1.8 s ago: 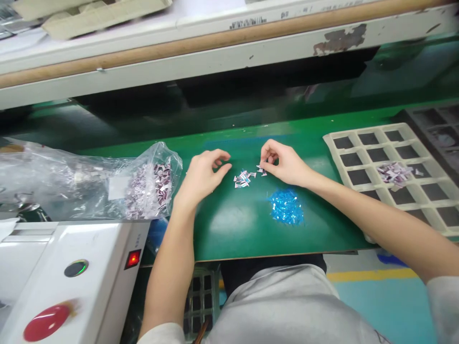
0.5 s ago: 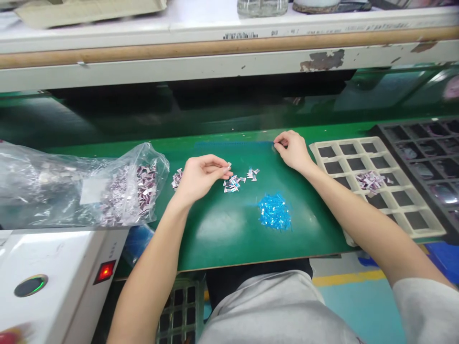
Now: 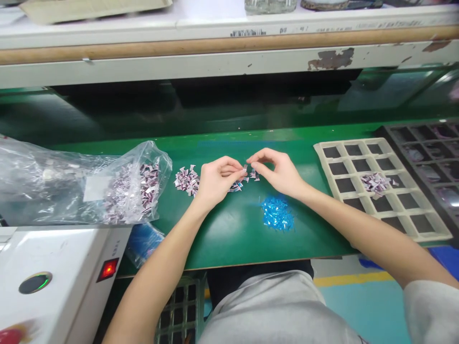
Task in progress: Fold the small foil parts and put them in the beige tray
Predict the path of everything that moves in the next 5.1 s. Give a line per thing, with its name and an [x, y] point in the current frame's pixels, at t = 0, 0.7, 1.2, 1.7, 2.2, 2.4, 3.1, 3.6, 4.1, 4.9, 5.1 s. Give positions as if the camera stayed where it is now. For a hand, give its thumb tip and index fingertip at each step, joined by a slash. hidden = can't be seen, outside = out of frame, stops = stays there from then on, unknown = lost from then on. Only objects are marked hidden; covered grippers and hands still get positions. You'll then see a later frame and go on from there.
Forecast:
small purple-silver foil part: [245, 168] [249, 171] [253, 173] hidden hidden hidden hidden hidden hidden hidden hidden
small purple-silver foil part: hidden hidden hidden hidden [192, 167] [208, 161] [244, 166] [246, 166] [248, 169] hidden hidden
left hand: [249, 171]/[241, 170] [255, 176]/[246, 175] [193, 166]/[196, 164] [192, 170]/[194, 171] [193, 163]/[193, 165] [211, 155]/[209, 156] [247, 165]/[239, 168] [247, 164]/[241, 166] [252, 165]/[244, 166] [196, 170]/[194, 172] [209, 166]/[203, 168]
right hand: [251, 164]/[250, 165] [248, 172]/[244, 164] [254, 174]/[257, 165] [277, 145]/[272, 142] [279, 145]/[275, 144] [280, 140]/[277, 142] [247, 166]/[247, 165] [249, 166]/[246, 167] [246, 168]/[244, 160] [277, 144]/[274, 140] [277, 145]/[272, 141]

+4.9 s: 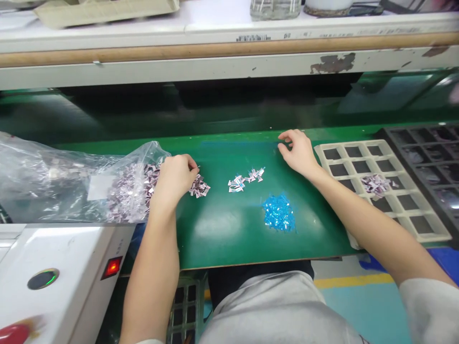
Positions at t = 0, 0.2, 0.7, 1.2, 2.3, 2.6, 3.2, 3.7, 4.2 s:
small purple-silver foil part: hidden [208, 167] [233, 165] [249, 170] [253, 171] [252, 172] [255, 172] hidden hidden
left hand: [199, 170]/[197, 172] [212, 166]/[206, 169] [240, 166]/[229, 164] [253, 173]/[243, 172] [256, 175]/[246, 174] [258, 175]/[246, 174] [228, 166]/[223, 164] [182, 174]/[183, 174] [221, 159]/[217, 158]
right hand: [279, 146]/[276, 142] [278, 146]/[273, 143] [279, 142]/[276, 145] [252, 167]/[250, 168] [257, 166]/[255, 169] [255, 168]/[253, 172] [258, 172]/[256, 165] [274, 150]/[270, 147] [274, 147]/[269, 145]

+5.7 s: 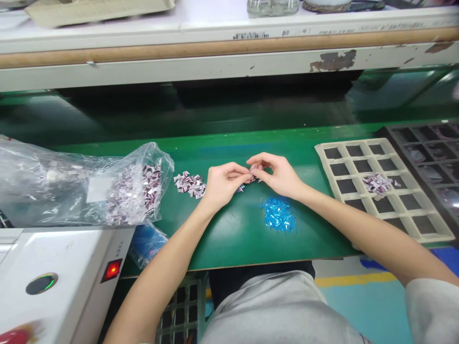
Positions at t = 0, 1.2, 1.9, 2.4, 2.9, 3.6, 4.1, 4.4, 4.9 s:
small purple-silver foil part: hidden [205, 176] [247, 169] [250, 171] [252, 171] hidden hidden hidden hidden
small purple-silver foil part: hidden hidden hidden hidden hidden hidden [224, 172] [236, 165] [247, 169]
left hand: [256, 175]/[251, 175] [209, 173]/[204, 174] [252, 173]/[241, 172] [255, 176]/[246, 175] [256, 176]/[249, 174] [208, 177]/[205, 177] [229, 171]/[221, 170] [243, 169]/[232, 167] [252, 174]/[238, 173]
right hand: [252, 171]/[248, 166] [273, 147]/[267, 142] [256, 160]/[255, 163] [252, 168]/[252, 171] [252, 170]/[247, 164] [270, 152]/[265, 147] [271, 148]/[267, 145] [271, 145]/[269, 148] [248, 169]/[248, 170]

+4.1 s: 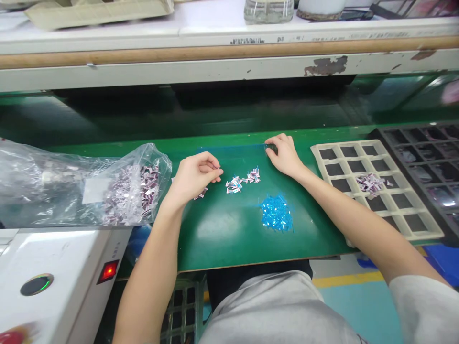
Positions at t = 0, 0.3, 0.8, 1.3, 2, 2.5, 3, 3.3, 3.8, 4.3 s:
small purple-silver foil part: [221, 172] [234, 165] [244, 170] [247, 172] hidden hidden hidden hidden hidden hidden
small purple-silver foil part: hidden hidden hidden hidden hidden hidden [212, 188] [212, 187] [211, 167] [242, 170]
left hand: [226, 171]/[219, 170] [240, 169]/[229, 167] [249, 174]/[236, 173] [253, 177]/[239, 175] [208, 187]/[204, 191] [207, 186]/[205, 192] [212, 184]/[209, 191] [217, 191]/[213, 190] [212, 168]/[213, 173] [244, 172]/[238, 170]
right hand: [268, 149]/[263, 146] [267, 146]/[266, 149] [245, 169]/[245, 170] [246, 173]/[241, 164] [263, 158]/[260, 154] [267, 150]/[261, 142] [268, 147]/[265, 149] [270, 147]/[267, 149] [269, 144]/[267, 147] [248, 163]/[247, 164]

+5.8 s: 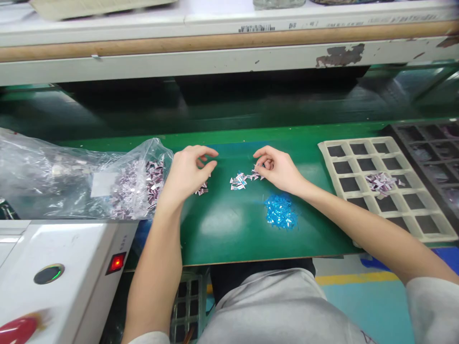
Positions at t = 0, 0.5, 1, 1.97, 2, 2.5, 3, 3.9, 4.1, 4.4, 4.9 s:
small purple-silver foil part: hidden [206, 172] [210, 170] [247, 165] [247, 165] [250, 164] [252, 166] hidden hidden hidden hidden
small purple-silver foil part: hidden hidden hidden hidden hidden hidden hidden [201, 173] [205, 166] [220, 166] [240, 163]
left hand: [217, 163]/[220, 159] [209, 174]/[210, 174] [208, 169]/[210, 172] [251, 161]/[243, 164] [251, 161]/[243, 164] [254, 163]/[247, 165] [255, 166]/[250, 167] [199, 174]/[199, 179] [206, 166]/[207, 170] [222, 165]/[229, 166] [244, 163]/[238, 163]
right hand: [257, 169]/[253, 160] [272, 147]/[269, 140] [271, 147]/[265, 142] [253, 161]/[253, 162] [253, 161]/[253, 162] [253, 161]/[251, 164] [252, 165]/[250, 155] [269, 146]/[265, 138] [273, 146]/[266, 140] [273, 146]/[265, 140] [273, 143]/[269, 145]

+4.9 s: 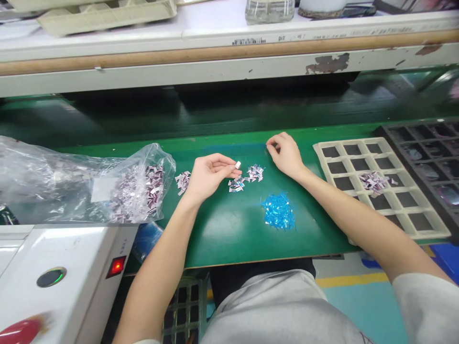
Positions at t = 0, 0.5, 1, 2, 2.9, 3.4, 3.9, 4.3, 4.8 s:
small purple-silver foil part: [237, 165] [247, 168] [248, 168] hidden hidden hidden hidden hidden hidden
small purple-silver foil part: hidden hidden hidden [202, 179] [241, 168] [247, 169] [248, 170] [249, 171] hidden
left hand: [241, 166]/[236, 166] [248, 170]/[243, 171] [249, 173]/[246, 172] [206, 179]/[199, 181] [245, 170]/[239, 170] [247, 172]/[241, 172] [250, 174]/[244, 174] [236, 170]/[236, 167] [206, 186]/[202, 188]
right hand: [269, 145]/[266, 147] [249, 164]/[248, 166] [249, 164]/[246, 163] [267, 154]/[260, 152] [269, 146]/[266, 148] [249, 163]/[248, 166] [249, 165]/[247, 168] [252, 169]/[249, 162] [262, 159]/[260, 156]

